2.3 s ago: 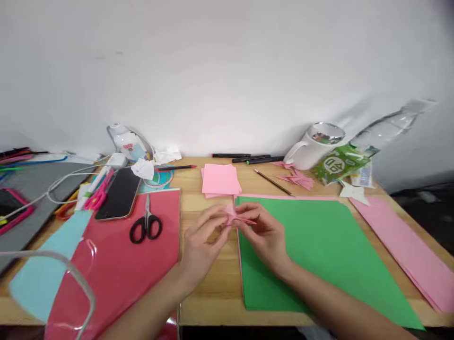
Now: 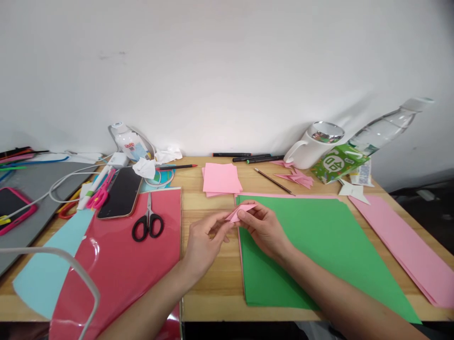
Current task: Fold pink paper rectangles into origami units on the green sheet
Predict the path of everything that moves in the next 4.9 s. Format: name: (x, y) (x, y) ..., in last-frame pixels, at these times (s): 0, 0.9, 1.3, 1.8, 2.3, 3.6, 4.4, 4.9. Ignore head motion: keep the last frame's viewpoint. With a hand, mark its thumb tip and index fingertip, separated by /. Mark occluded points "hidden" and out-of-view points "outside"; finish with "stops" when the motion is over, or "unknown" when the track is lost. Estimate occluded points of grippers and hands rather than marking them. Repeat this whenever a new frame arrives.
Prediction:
small folded pink origami piece: (238, 212) (228, 219) (228, 218) (229, 220) (228, 221) (229, 223) (227, 218) (228, 214)
left hand: (234, 223)/(236, 215) (227, 218)/(227, 214) (227, 217)/(226, 210) (227, 218)/(229, 215) (227, 219)/(228, 215) (229, 216)/(225, 224) (231, 214)/(222, 224) (226, 212)/(220, 221)
right hand: (240, 212)/(240, 209) (234, 225)/(230, 217) (235, 224)/(230, 218) (234, 225)/(232, 219) (236, 226)/(228, 224) (230, 223)/(230, 221) (232, 222)/(232, 225) (233, 218)/(236, 225)

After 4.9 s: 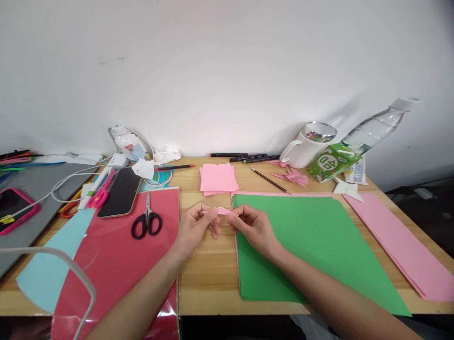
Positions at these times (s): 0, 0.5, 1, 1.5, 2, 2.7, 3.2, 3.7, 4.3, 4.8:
small folded pink origami piece: (222, 211) (222, 211) (224, 222) (223, 209) (224, 197) (261, 178) (282, 167) hidden hidden hidden
pink square paper sheet: (218, 178) (218, 178) (218, 178) (218, 178) (218, 178) (218, 178) (218, 178) (216, 178) (215, 188) (221, 202)
left hand: (221, 210)/(216, 219) (219, 208)/(213, 216) (231, 221)/(223, 229) (221, 208)/(217, 209) (215, 201)/(213, 202) (222, 212)/(217, 202) (221, 211)/(216, 202) (217, 204)/(216, 202) (186, 189)/(219, 190) (219, 215)/(221, 202)
right hand: (227, 215)/(231, 222) (230, 214)/(232, 221) (225, 225)/(233, 228) (230, 213)/(228, 211) (239, 202)/(238, 199) unknown

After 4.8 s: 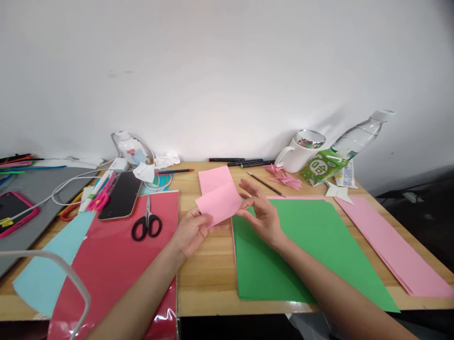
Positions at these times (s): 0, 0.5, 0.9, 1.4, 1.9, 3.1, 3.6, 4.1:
pink square paper sheet: (219, 204) (232, 216) (228, 214) (225, 216) stops
left hand: (218, 217)/(219, 204) (232, 228)/(228, 208) (224, 217)/(218, 211) (224, 215)/(220, 213) (225, 215)/(221, 214) (224, 216)/(220, 214) (223, 216)/(220, 215) (220, 214)/(219, 214)
right hand: (237, 211)/(239, 213) (241, 204)/(243, 206) (233, 214)/(235, 202) (232, 219)/(231, 213) stops

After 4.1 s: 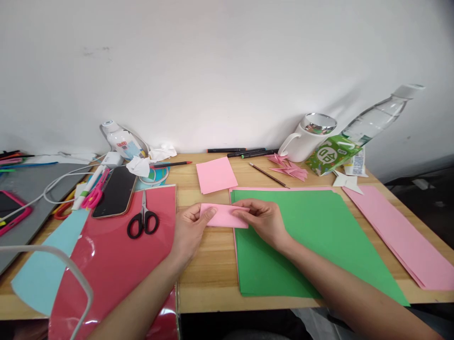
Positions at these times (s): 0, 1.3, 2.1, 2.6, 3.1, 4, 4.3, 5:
right hand: (233, 213)/(232, 209) (233, 212)/(231, 209) (234, 211)/(232, 209) (233, 212)/(232, 209) (233, 211)/(232, 209) (234, 210)/(234, 208) (235, 209)/(234, 208) (237, 205)/(239, 208)

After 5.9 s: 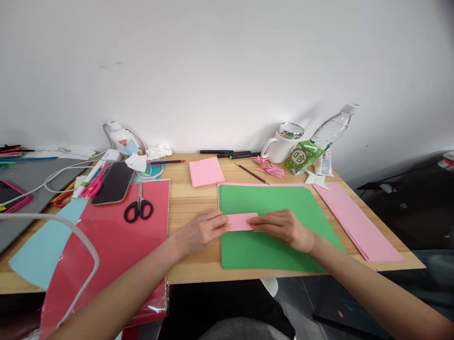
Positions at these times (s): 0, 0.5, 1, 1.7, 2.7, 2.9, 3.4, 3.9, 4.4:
left hand: (225, 227)/(232, 230) (227, 236)/(230, 236) (231, 244)/(243, 238) (230, 242)/(245, 239) (231, 239)/(236, 240) (229, 236)/(231, 237) (221, 229)/(221, 233) (220, 219)/(225, 211) (219, 220)/(223, 215)
right hand: (264, 229)/(251, 229) (265, 240)/(253, 236) (272, 236)/(263, 236) (247, 234)/(233, 221) (248, 219)/(240, 218) (242, 223)/(233, 217) (245, 222)/(234, 216) (241, 220)/(239, 219) (230, 220)/(232, 221)

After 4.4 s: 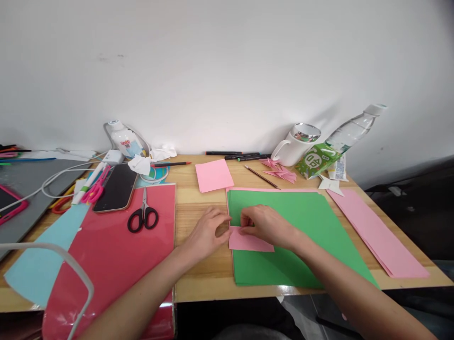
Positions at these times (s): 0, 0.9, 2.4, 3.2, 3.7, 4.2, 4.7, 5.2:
pink square paper sheet: (250, 240) (239, 225) (216, 205) (226, 208) (231, 211) (233, 219) (231, 221) (229, 222)
left hand: (231, 230)/(235, 223) (225, 212)/(222, 220) (226, 216)/(214, 189) (219, 208)/(221, 204) (215, 217)/(232, 209) (231, 221)/(226, 198) (227, 209)/(225, 212) (224, 208)/(221, 216)
right hand: (242, 229)/(244, 230) (229, 214)/(231, 218) (222, 227)/(214, 198) (232, 200)/(230, 202) (239, 186)/(232, 192) (229, 206)/(231, 195) (228, 211)/(232, 206) (228, 213)/(228, 209)

